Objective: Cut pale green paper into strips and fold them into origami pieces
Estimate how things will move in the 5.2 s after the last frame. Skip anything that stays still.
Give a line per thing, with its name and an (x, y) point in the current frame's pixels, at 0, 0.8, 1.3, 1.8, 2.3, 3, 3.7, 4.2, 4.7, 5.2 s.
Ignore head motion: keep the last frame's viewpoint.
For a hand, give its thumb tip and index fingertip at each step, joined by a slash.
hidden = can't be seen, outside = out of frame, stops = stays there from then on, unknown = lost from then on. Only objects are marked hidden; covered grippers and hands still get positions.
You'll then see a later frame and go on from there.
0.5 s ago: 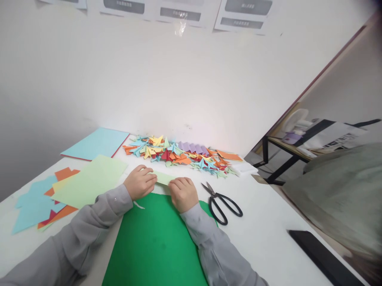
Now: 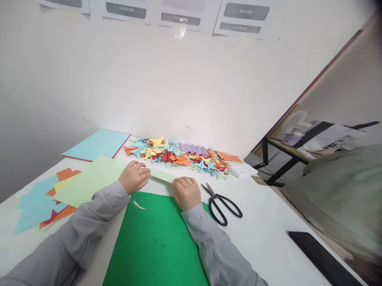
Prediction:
small folded pale green paper: (162, 176) (160, 175) (159, 184) (162, 195) (162, 197) (164, 198) (156, 178) (156, 179) (157, 183) (157, 183)
black-handled scissors: (220, 203) (220, 203) (220, 203) (220, 203) (220, 203) (220, 203) (220, 203) (220, 203) (216, 199) (204, 196)
left hand: (148, 176)/(152, 174) (157, 174)/(157, 168) (160, 179)/(161, 177) (167, 190)/(168, 189) (165, 183)/(167, 189) (167, 192)/(168, 192) (157, 173)/(157, 174) (158, 176)/(157, 175) (158, 180)/(158, 179) (158, 180)/(158, 179)
right hand: (174, 183)/(172, 185) (173, 179)/(172, 183) (170, 182)/(170, 187) (174, 179)/(175, 183) (177, 178)/(175, 181) (180, 176)/(177, 179) (168, 183)/(169, 189) (173, 181)/(172, 188) (212, 195)/(215, 187) (201, 192)/(207, 186)

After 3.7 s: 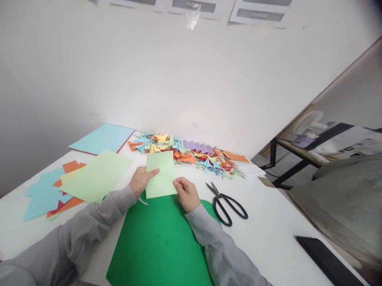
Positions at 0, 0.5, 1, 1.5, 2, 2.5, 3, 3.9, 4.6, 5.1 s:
small folded pale green paper: (161, 174) (160, 176) (161, 179) (161, 179) (152, 164) (146, 160) (146, 161) (153, 166) stops
black-handled scissors: (224, 202) (224, 202) (221, 199) (209, 195) (190, 182) (182, 189) (176, 196) stops
left hand: (162, 170)/(162, 170) (162, 173)/(161, 171) (163, 176)/(162, 175) (163, 176)/(162, 175) (151, 162)/(153, 159) (149, 161)/(149, 156) (149, 160)/(148, 155) (153, 164)/(157, 160) stops
right hand: (173, 180)/(174, 185) (177, 178)/(176, 185) (217, 194)/(220, 186) (206, 191)/(212, 185) (192, 170)/(181, 167) (187, 176)/(171, 176) (179, 181)/(161, 185) (183, 177)/(170, 170) (185, 175)/(168, 177) (184, 176)/(168, 181)

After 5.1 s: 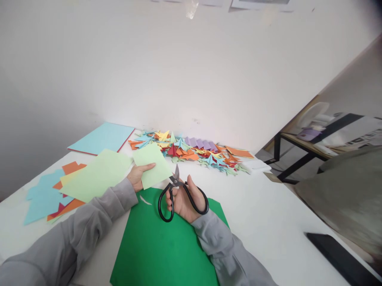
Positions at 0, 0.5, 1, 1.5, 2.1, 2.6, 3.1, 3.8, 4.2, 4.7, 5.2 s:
right hand: (187, 174)/(170, 180) (185, 175)/(169, 170) (187, 175)/(170, 169) (186, 174)/(170, 169) (188, 174)/(169, 173) (190, 173)/(170, 177) (192, 172)/(172, 173) (190, 173)/(172, 173) (190, 173)/(171, 173) (192, 172)/(170, 172) (189, 174)/(170, 181)

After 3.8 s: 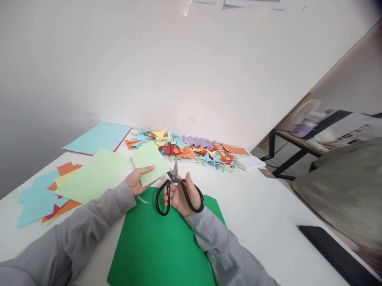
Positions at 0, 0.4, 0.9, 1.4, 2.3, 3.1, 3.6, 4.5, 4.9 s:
small folded pale green paper: (150, 164) (150, 162) (149, 161) (148, 161) (151, 163) (150, 167) (151, 169) (150, 167) (153, 171)
right hand: (186, 171)/(169, 171) (187, 171)/(167, 171) (188, 170)/(167, 171) (186, 172)/(166, 179) (187, 171)/(166, 172) (184, 173)/(170, 185) (186, 171)/(167, 182) (189, 170)/(172, 180) (185, 171)/(169, 183)

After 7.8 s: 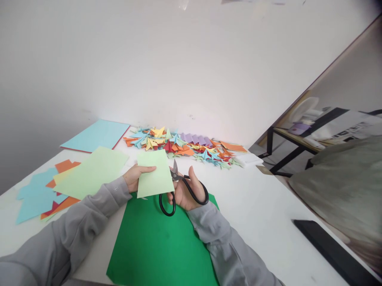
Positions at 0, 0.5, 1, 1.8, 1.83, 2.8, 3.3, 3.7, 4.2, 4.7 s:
small folded pale green paper: (154, 173) (155, 178) (156, 174) (156, 178) (156, 178) (157, 183) (157, 179) (155, 185) (156, 183) (158, 183)

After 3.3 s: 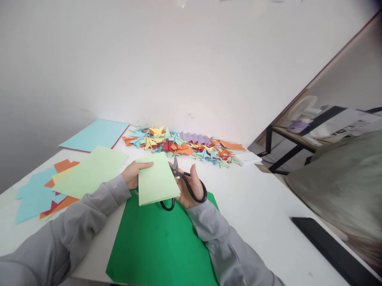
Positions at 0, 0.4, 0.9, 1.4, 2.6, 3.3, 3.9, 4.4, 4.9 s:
small folded pale green paper: (156, 178) (154, 184) (156, 182) (157, 182) (160, 191) (161, 189) (155, 191) (157, 189) (159, 187)
black-handled scissors: (181, 184) (181, 187) (182, 185) (183, 183) (184, 185) (184, 182) (183, 185) (192, 178) (198, 180)
left hand: (155, 165)/(159, 164) (156, 170)/(162, 169) (156, 168)/(161, 168) (157, 168)/(162, 169) (158, 169)/(161, 172) (158, 169)/(161, 171) (157, 171)/(161, 173) (157, 169)/(159, 169) (157, 173)/(159, 168)
right hand: (190, 164)/(167, 163) (188, 165)/(165, 168) (189, 165)/(166, 165) (192, 164)/(170, 163) (190, 164)/(169, 166) (191, 164)/(169, 164) (191, 163)/(167, 168) (201, 160)/(180, 159) (190, 174)/(201, 164)

